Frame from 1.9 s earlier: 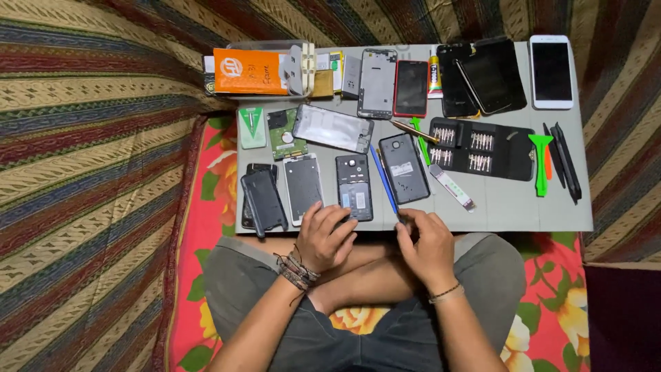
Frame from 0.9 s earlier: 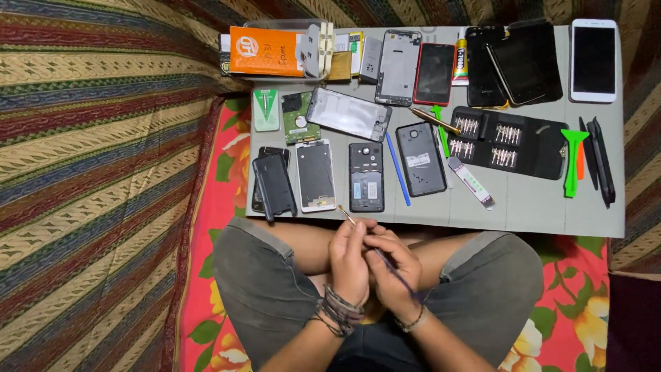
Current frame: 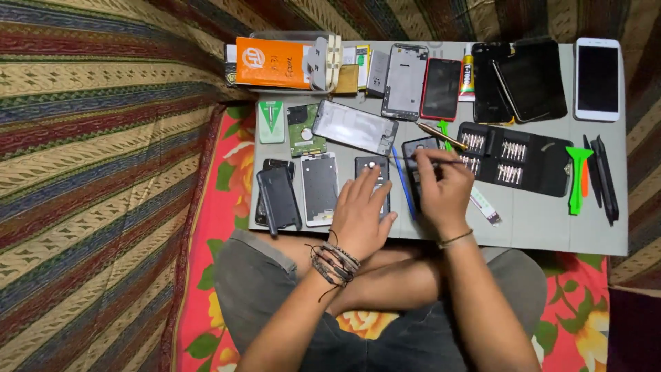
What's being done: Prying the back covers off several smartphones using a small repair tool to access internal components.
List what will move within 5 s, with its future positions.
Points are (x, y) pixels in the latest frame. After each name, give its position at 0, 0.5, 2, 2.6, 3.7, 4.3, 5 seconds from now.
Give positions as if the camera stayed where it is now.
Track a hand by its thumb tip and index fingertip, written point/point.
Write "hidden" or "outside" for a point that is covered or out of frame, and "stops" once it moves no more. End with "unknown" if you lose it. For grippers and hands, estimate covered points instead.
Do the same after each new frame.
thin dark-handled paintbrush: (434, 160) (426, 167) (431, 171) (421, 176) (403, 164) (383, 135) (386, 151)
left hand: (394, 212)/(389, 182) (395, 213)/(389, 181) (393, 215)/(388, 182) (392, 216)/(387, 183) (390, 222)/(379, 185) (391, 223)/(378, 192) (389, 221)/(378, 192)
right hand: (422, 153)/(416, 156) (411, 162)/(405, 160) (416, 165)/(414, 172) (404, 168)/(401, 163) (388, 160)/(383, 156) (370, 142)/(365, 139) (373, 153)/(365, 150)

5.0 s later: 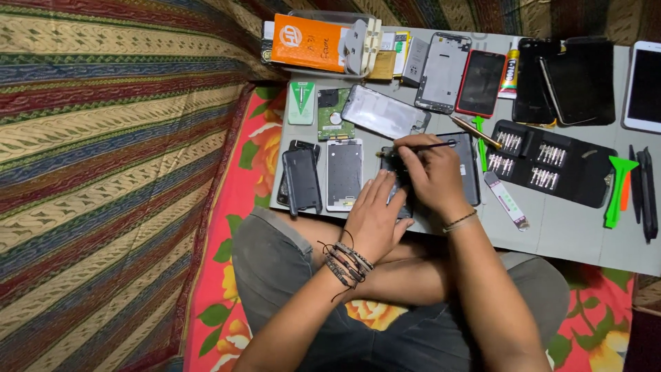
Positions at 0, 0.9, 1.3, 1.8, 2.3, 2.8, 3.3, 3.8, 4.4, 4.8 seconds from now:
thin dark-handled paintbrush: (416, 148) (428, 163) (418, 171) (424, 169) (444, 167) (437, 172) (448, 171) (451, 173) (431, 184) (437, 185)
left hand: (411, 219)/(404, 189) (408, 218)/(399, 200) (407, 226)/(397, 204) (408, 229)/(398, 204) (407, 229)/(399, 202) (407, 229)/(399, 201) (403, 227)/(399, 202) (393, 216)/(398, 202) (403, 226)/(400, 202) (403, 227)/(400, 201)
right hand: (404, 148)/(396, 145) (411, 166)/(404, 162) (406, 172)/(398, 167) (411, 170)/(405, 167) (428, 170)/(422, 161) (423, 172)/(416, 163) (432, 173)/(428, 162) (431, 173)/(427, 161) (417, 182)/(407, 175) (419, 181)/(410, 171)

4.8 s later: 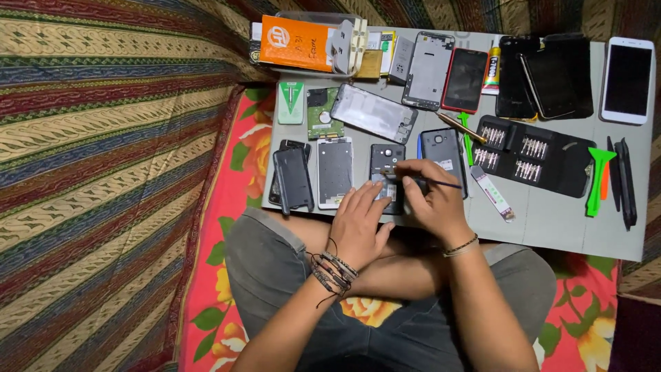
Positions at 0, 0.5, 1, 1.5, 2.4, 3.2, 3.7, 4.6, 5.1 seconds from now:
thin dark-handled paintbrush: (423, 180) (415, 180) (437, 170) (432, 160) (438, 168) (437, 180) (428, 182) (408, 192) (417, 192)
left hand: (393, 223)/(389, 197) (392, 224)/(387, 198) (394, 225)/(389, 198) (393, 224)/(389, 197) (392, 224)/(389, 198) (378, 214)/(387, 197) (377, 209)/(374, 161) stops
right hand: (406, 176)/(397, 167) (399, 179)/(390, 169) (413, 169)/(407, 161) (410, 156)/(408, 159) (424, 158)/(414, 169) (417, 169)/(417, 177) (409, 174)/(408, 179) (391, 186)/(387, 189) (398, 187)/(394, 199)

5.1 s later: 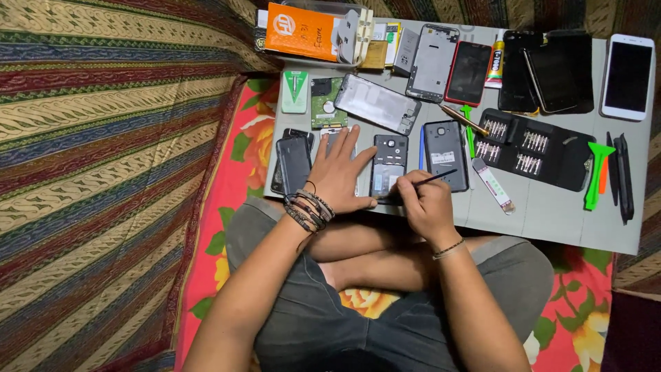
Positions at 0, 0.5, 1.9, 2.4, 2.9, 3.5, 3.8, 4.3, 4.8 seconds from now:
thin dark-handled paintbrush: (419, 183) (423, 192) (451, 188) (454, 187) (455, 188) (448, 187) (441, 187) (447, 185) (443, 177)
left hand: (373, 203)/(374, 148) (374, 203)/(375, 148) (376, 203)/(374, 148) (383, 206)/(395, 160) (388, 201)/(393, 157) stops
right hand: (401, 177)/(396, 190) (407, 184)/(402, 191) (437, 178)/(427, 194) (437, 176)/(427, 187) (440, 176)/(431, 185) (432, 175)/(425, 180) (428, 173)/(421, 173) (433, 172)/(424, 170) (430, 163)/(425, 162)

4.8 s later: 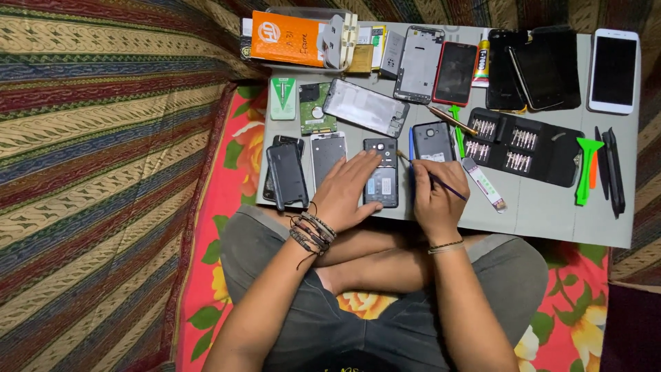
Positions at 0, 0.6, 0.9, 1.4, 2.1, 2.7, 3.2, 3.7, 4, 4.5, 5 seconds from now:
thin dark-handled paintbrush: (432, 177) (434, 173) (426, 168) (424, 172) (434, 181) (436, 186) (441, 190) (440, 192) (442, 217) (437, 233) (438, 234)
left hand: (383, 205)/(379, 155) (383, 206)/(380, 156) (382, 205)/(380, 157) (381, 205)/(380, 164) (379, 203)/(378, 164) (380, 204)/(378, 168) (381, 204)/(378, 170) (380, 203)/(377, 170) (378, 205)/(379, 171) (366, 206)/(378, 171) (365, 205)/(375, 171)
right hand: (419, 163)/(414, 162) (421, 161)/(415, 159) (413, 157)/(406, 155) (408, 159)/(402, 158) (420, 167)/(412, 170) (423, 173)/(416, 177) (427, 179)/(420, 187) (423, 183)/(418, 182) (428, 205)/(422, 202) (427, 218)/(418, 212) (425, 221)/(424, 207)

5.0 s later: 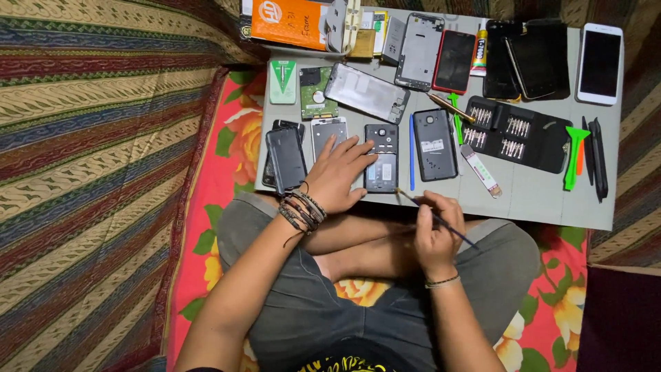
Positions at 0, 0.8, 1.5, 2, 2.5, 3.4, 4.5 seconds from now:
thin dark-handled paintbrush: (437, 218) (409, 222) (420, 221) (442, 216) (437, 218) (485, 146) (404, 159)
left hand: (364, 192)/(374, 157) (362, 188)/(373, 157) (362, 189)/(374, 157) (369, 193)/(379, 158) (399, 200)/(400, 192) (386, 189)/(381, 183) (367, 196)/(365, 184)
right hand: (424, 205)/(424, 192) (391, 205)/(387, 192) (408, 204)/(400, 194) (430, 203)/(426, 194) (421, 209)/(417, 206) (488, 155)/(479, 122) (446, 154)/(445, 146)

